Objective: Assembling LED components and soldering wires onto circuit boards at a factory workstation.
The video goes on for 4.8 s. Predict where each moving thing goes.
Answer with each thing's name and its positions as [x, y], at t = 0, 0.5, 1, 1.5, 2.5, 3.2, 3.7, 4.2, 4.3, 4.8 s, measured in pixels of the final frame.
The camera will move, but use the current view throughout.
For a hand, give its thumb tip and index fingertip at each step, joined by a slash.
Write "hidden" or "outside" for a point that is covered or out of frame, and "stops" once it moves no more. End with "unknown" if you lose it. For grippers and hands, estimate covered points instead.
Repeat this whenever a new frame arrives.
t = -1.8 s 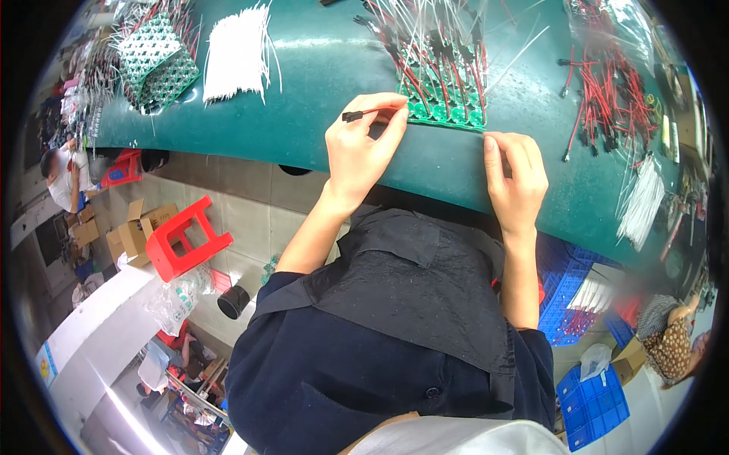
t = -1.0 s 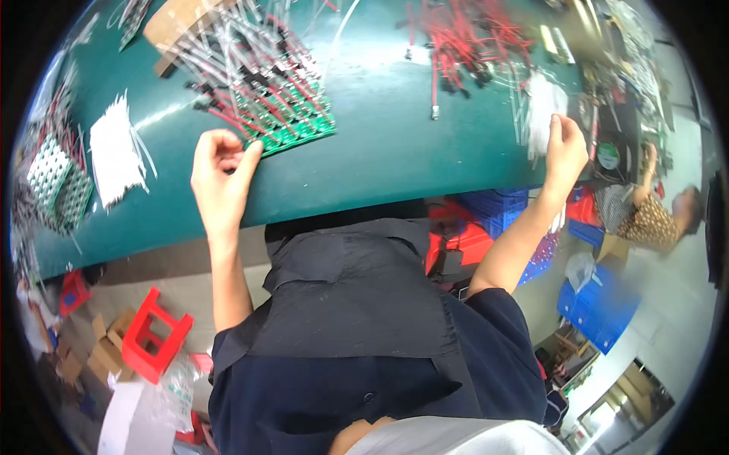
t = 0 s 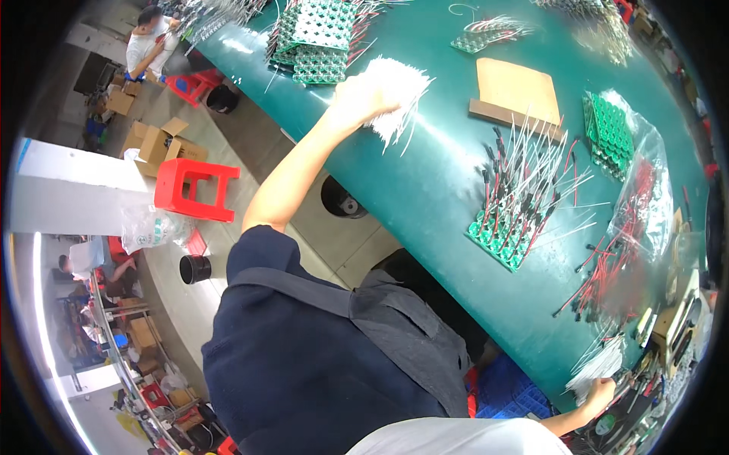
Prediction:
small bunch of white wires: [390, 96] [377, 97] [421, 149] [411, 177] [468, 211] [494, 216] [472, 221] [476, 226] [475, 224] [513, 219]
small bunch of thin white wires: hidden [607, 374] [591, 354] [558, 318] [520, 249] [512, 244] [532, 261] [527, 255] [537, 266] [538, 269]
left hand: [396, 103]/[377, 97] [383, 92]/[379, 95] [427, 137]/[429, 133] [440, 204]/[442, 196] [466, 225]/[468, 215] [468, 230]/[479, 214] [475, 235]/[477, 225] [477, 234]/[479, 226] [477, 234]/[479, 225] [479, 236]/[491, 222]
right hand: [601, 380]/[601, 383] [607, 381]/[601, 386] [585, 352]/[585, 342] [534, 295]/[538, 291] [479, 236]/[486, 234] [478, 236]/[487, 232] [491, 245]/[500, 246] [492, 248]/[500, 244] [496, 253]/[507, 249] [504, 257]/[510, 259]

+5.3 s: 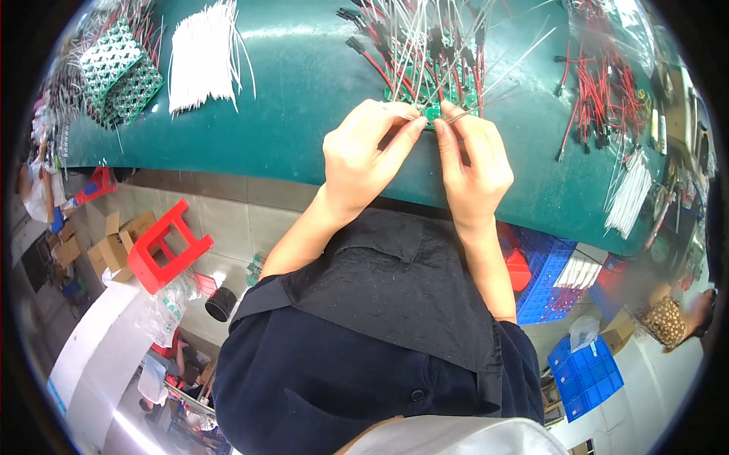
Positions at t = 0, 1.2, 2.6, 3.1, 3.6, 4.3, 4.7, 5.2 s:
small bunch of white wires: [402, 113] [422, 114] hidden hidden hidden hidden hidden hidden
small bunch of thin white wires: [478, 105] [514, 107] [498, 117] hidden hidden hidden hidden hidden
brown rectangular board: hidden hidden hidden hidden outside outside [465, 214] [453, 98]
left hand: [418, 122]/[413, 114] [432, 124]/[428, 114] [460, 123]/[457, 113] [473, 124]/[475, 91] outside unknown
right hand: [440, 124]/[451, 113] [464, 124]/[476, 116] [478, 120]/[489, 115] [502, 126]/[507, 96] [532, 117]/[530, 101] [534, 119]/[532, 106] [474, 234]/[509, 198] [524, 89]/[517, 82]

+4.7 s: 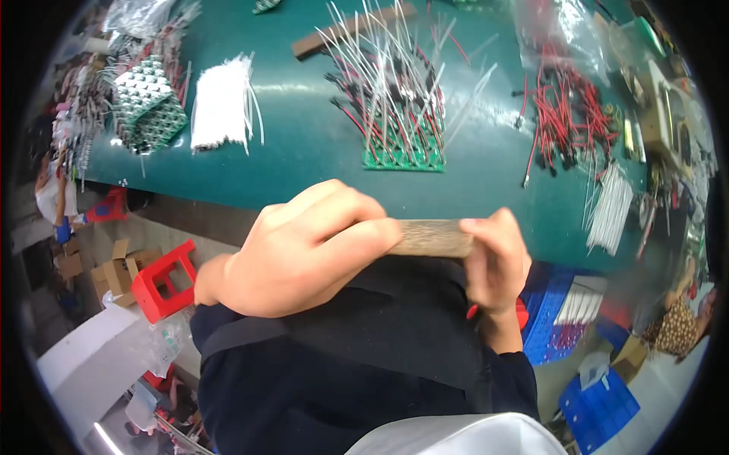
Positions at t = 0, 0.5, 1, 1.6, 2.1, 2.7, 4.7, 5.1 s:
green circuit board panel with wires: [404, 141] hidden hidden [384, 153] [398, 157] [407, 157] [385, 179] [385, 179]
brown rectangular board: [427, 238] [421, 148] [398, 129] [395, 158] [403, 160] [397, 164] [389, 179] [389, 179]
gray and red soldering iron: hidden hidden hidden hidden hidden hidden [648, 240] [644, 260]
left hand: [355, 251]/[383, 236] [367, 158]/[358, 138] [340, 123]/[352, 113] [368, 203]/[382, 187] [382, 205]/[405, 193] [383, 196]/[420, 158] [241, 199]/[218, 196] [191, 192]/[190, 193]
right hand: [437, 256]/[460, 219] [479, 134]/[478, 130] [448, 111]/[438, 103] [439, 132]/[421, 119] [456, 141]/[436, 135] [426, 90]/[409, 87] [655, 252]/[655, 239] [649, 251]/[649, 248]

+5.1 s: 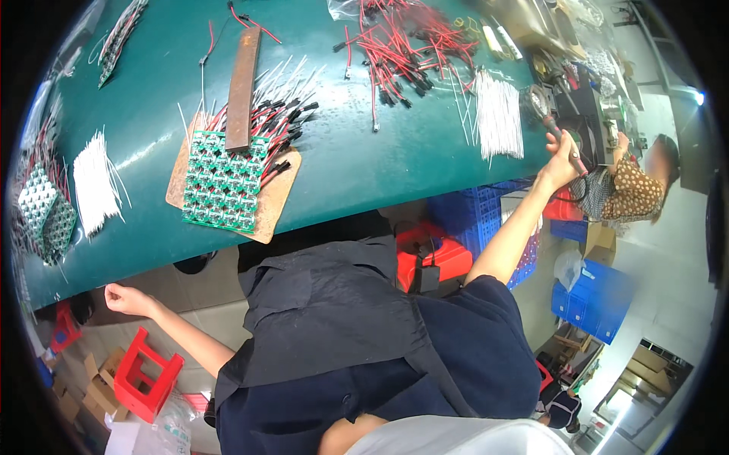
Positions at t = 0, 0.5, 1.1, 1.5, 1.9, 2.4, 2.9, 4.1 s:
gray and red soldering iron: [563, 143] [568, 138] [351, 196] [331, 202] [335, 200] [334, 189] [342, 174] [351, 135]
thin solder wire: hidden hidden [241, 248] [246, 245] [231, 238] [248, 225] [250, 211] [269, 163]
left hand: [108, 283]/[108, 284] [117, 306]/[113, 297] [248, 241]/[242, 244] [252, 240]/[244, 242] [238, 234]/[230, 234] [253, 224]/[246, 224] [254, 209]/[247, 209] [263, 173]/[258, 166]
right hand: [564, 133]/[562, 129] [571, 128]/[566, 130] [363, 206]/[358, 180] [316, 212]/[315, 192] [322, 214]/[316, 194] [319, 202]/[314, 184] [325, 186]/[322, 168] [329, 151]/[325, 135]

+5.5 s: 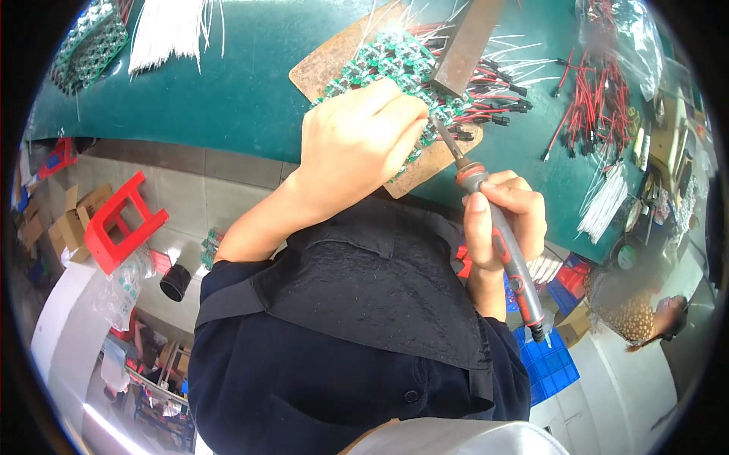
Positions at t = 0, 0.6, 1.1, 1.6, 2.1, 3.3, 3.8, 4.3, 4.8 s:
gray and red soldering iron: [496, 227] [474, 242] [456, 257] [441, 271] [444, 270] [498, 203] [474, 231] [511, 196] [535, 174]
thin solder wire: [429, 117] [411, 135] [392, 149] [365, 164] [366, 161] [377, 147] [363, 161] [386, 136] [402, 121]
left hand: [410, 119]/[415, 116] [397, 136]/[402, 130] [384, 151]/[385, 146] [366, 165]/[362, 163] [373, 164]/[368, 162] [379, 150]/[374, 151] [361, 163]/[360, 160] [386, 139]/[386, 134] [406, 125]/[401, 121]
right hand: [469, 192]/[489, 188] [452, 209]/[468, 209] [434, 224]/[452, 226] [420, 241]/[436, 243] [423, 234]/[437, 234] [471, 194]/[479, 180] [444, 219]/[456, 210] [487, 187]/[497, 173] [514, 168]/[520, 154]

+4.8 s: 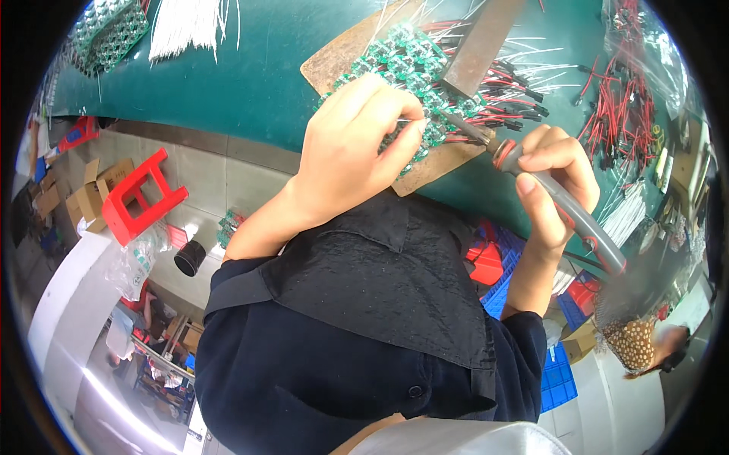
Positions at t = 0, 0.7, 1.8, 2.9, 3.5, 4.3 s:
gray and red soldering iron: [543, 185] [526, 185] [547, 179] [505, 212] [485, 227] [457, 251]
thin solder wire: [411, 119] [218, 181] [441, 101] [439, 88] [427, 105] [378, 123]
left hand: [415, 124]/[409, 119] [110, 317]/[103, 310] [438, 102]/[437, 99] [428, 91]/[428, 85] [419, 104]/[417, 101] [374, 128]/[372, 122]
right hand: [522, 177]/[529, 163] [491, 181]/[493, 164] [518, 170]/[528, 153] [483, 165]/[498, 157] [469, 180]/[482, 177] [442, 209]/[456, 213]

